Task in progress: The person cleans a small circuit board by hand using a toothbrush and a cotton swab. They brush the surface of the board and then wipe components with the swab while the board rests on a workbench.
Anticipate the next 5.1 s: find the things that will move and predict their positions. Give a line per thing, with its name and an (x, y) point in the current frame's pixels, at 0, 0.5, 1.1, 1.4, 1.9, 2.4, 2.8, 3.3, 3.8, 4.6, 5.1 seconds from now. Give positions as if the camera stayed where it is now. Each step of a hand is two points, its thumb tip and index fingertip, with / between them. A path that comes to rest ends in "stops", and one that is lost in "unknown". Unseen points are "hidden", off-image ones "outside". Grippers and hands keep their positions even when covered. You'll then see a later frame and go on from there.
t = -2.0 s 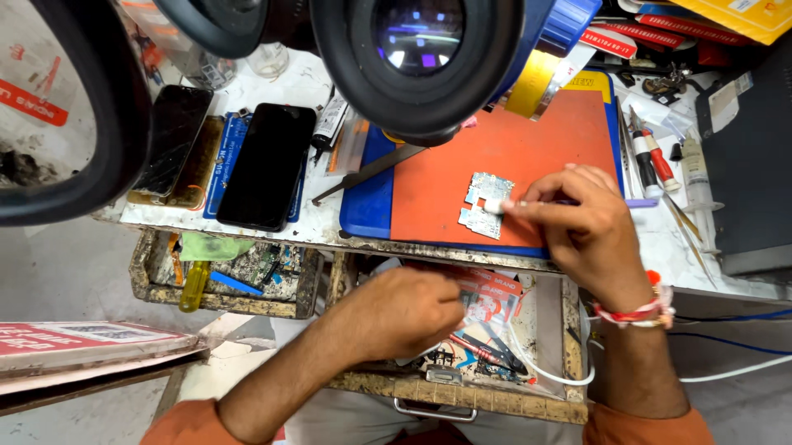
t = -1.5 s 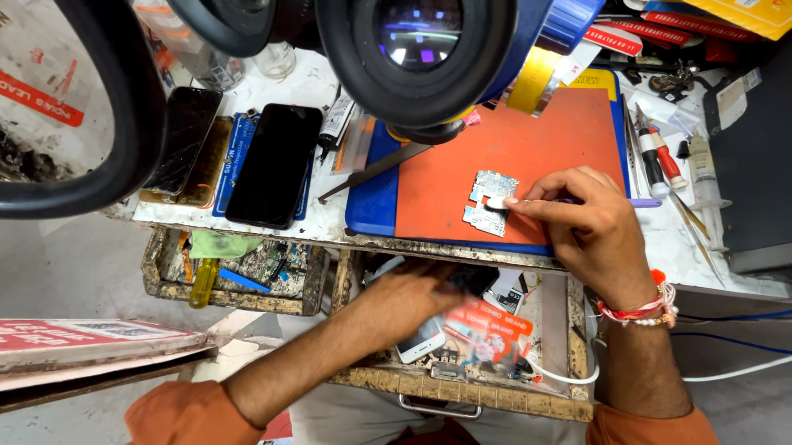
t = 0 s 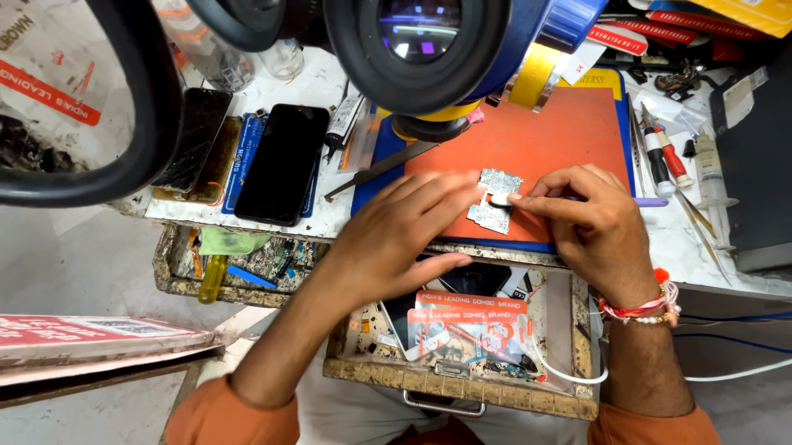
dark phone housing: (475, 278) (475, 278) (475, 278) (475, 278) (473, 271) (472, 271) (476, 274) (478, 271) (478, 271) (460, 276) (433, 282)
left hand: (461, 264)/(472, 203) (487, 250)/(491, 159) (431, 268)/(457, 237) (441, 270)/(457, 236) (443, 284)/(456, 237) (434, 277)/(443, 238) (434, 297)/(437, 257) (409, 272)/(430, 239) (439, 239)/(454, 208) (414, 299)/(423, 265) (487, 232)/(499, 145)

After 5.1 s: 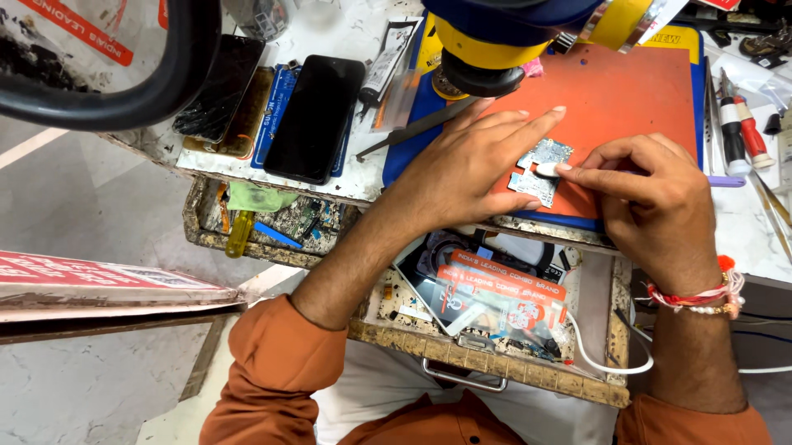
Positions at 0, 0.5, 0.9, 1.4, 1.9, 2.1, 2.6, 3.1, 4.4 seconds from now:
purple toothbrush with white head: (631, 174) (630, 175) (630, 179) (633, 174) (629, 170) (629, 171) (626, 173) (632, 168) (659, 158)
small circuit board: (540, 172) (545, 169) (545, 172) (541, 173) (541, 172) (542, 173) (542, 170) (550, 167) (558, 166)
left hand: (534, 205)/(560, 108) (547, 199)/(565, 111) (543, 193)/(558, 113) (541, 205)/(558, 112) (541, 207)/(557, 113) (542, 208)/(556, 115) (538, 202)/(558, 116) (523, 193)/(568, 116) (538, 196)/(568, 109)
right hand: (607, 187)/(567, 173) (599, 189)/(563, 170) (599, 190)/(564, 176) (597, 176)/(566, 167) (609, 179)/(567, 174) (610, 182)/(568, 178) (602, 179)/(570, 178) (610, 184)/(573, 187) (616, 174)/(586, 157)

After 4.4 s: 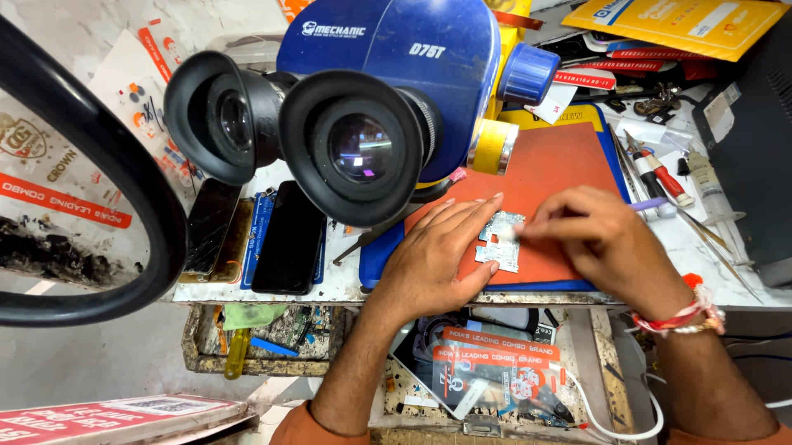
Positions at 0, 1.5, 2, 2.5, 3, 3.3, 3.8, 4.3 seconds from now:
purple toothbrush with white head: (582, 219) (575, 216) (566, 220) (567, 222) (563, 226) (565, 225) stops
left hand: (492, 269)/(495, 194) (503, 269)/(483, 186) (500, 271)/(480, 187) (498, 270)/(483, 190) (498, 270)/(485, 194) stops

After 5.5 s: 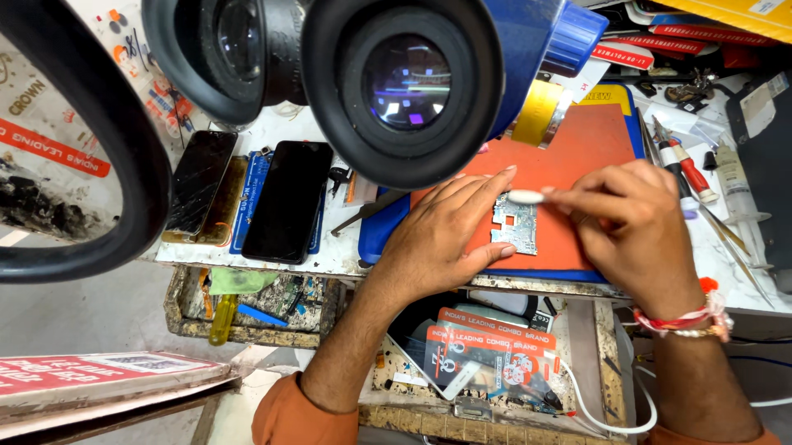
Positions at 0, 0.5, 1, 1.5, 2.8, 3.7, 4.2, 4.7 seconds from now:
purple toothbrush with white head: (599, 205) (595, 207) (592, 210) (592, 211) (590, 212) (593, 210) (587, 215) (584, 215)
left hand: (513, 252)/(508, 168) (511, 253)/(507, 169) (509, 255)/(505, 172) (508, 256)/(505, 175) (508, 257)/(504, 175) (507, 256)/(508, 188) (509, 257)/(504, 171) (508, 257)/(504, 175)
right hand: (570, 211)/(552, 199) (566, 213)/(546, 201) (564, 214)/(547, 203) (562, 217)/(543, 203) (561, 222)/(539, 207) (557, 216)/(539, 200) (564, 222)/(536, 210) (565, 222)/(533, 212)

